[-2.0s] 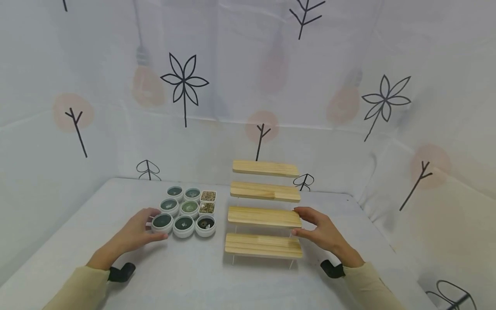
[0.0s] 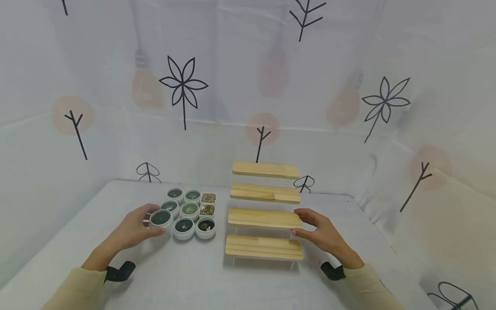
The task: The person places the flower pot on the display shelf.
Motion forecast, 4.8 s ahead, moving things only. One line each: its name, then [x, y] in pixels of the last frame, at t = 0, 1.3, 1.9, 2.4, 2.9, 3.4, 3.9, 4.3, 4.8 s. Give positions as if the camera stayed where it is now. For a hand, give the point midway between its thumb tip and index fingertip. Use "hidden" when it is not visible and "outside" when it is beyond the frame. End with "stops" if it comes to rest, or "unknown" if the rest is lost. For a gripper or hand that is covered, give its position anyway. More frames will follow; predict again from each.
round white pot with dark green top: [160, 220] [226, 190] [252, 170] [273, 163] [282, 164] [286, 164] stops
left hand: [169, 221] [235, 190] [261, 170] [283, 163] [291, 163] [295, 163] [288, 163] [273, 173] [251, 188]

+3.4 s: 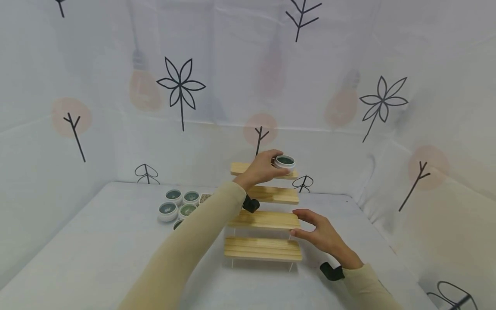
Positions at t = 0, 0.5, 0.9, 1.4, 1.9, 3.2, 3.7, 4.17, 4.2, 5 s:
left hand: [294, 163] [287, 163] [272, 173] [250, 189] [223, 206] [194, 221] [194, 225] stops

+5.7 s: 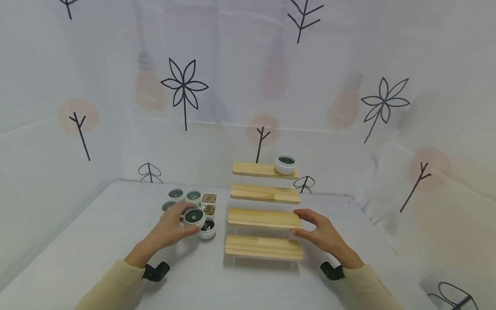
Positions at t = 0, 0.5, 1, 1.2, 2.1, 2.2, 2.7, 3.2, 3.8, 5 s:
round white pot with dark green top and pale speck: [194, 219] [208, 206] [224, 192] [229, 187] [258, 163] [259, 162] [263, 162] stops
left hand: [205, 218] [220, 205] [234, 192] [239, 187] [268, 162] [270, 161] [274, 161] [274, 160] [274, 160] [237, 183]

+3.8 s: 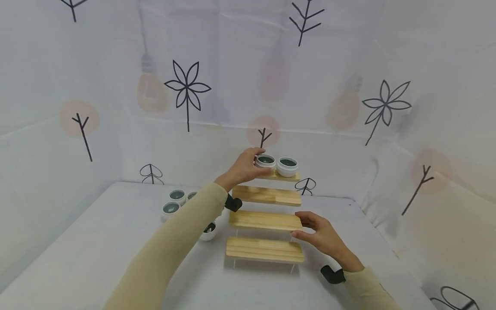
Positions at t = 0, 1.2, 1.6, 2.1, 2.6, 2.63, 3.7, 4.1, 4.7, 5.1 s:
left hand: [275, 161] [239, 183] [231, 199] [224, 212] [220, 220] [220, 221] [215, 226] stops

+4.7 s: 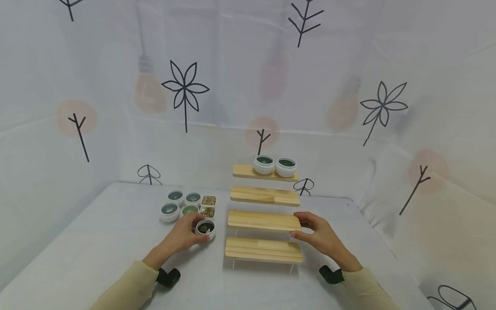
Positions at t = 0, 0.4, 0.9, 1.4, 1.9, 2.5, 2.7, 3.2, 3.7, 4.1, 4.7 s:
round white pot with dark mottled top: [205, 230] [205, 230] [205, 228] [203, 218] [207, 197] [227, 173] [232, 167] [239, 162] stops
left hand: [214, 229] [214, 231] [213, 228] [211, 216] [215, 196] [235, 172] [241, 166] [247, 159] [249, 159] [250, 159] [240, 165]

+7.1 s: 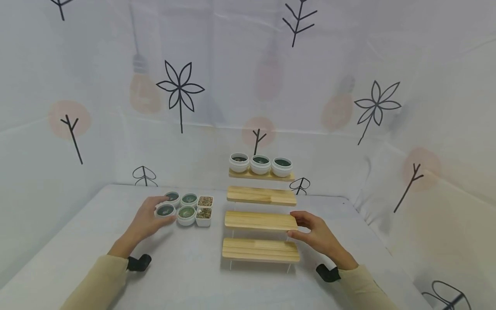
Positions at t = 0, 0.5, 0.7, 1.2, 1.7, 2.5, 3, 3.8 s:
round white pot with gray-green top: [165, 213] [165, 212] [165, 212] [165, 212] [164, 212] [165, 208] [175, 205] [201, 211]
left hand: [177, 208] [176, 210] [175, 210] [175, 211] [175, 212] [175, 206] [185, 203] [212, 210]

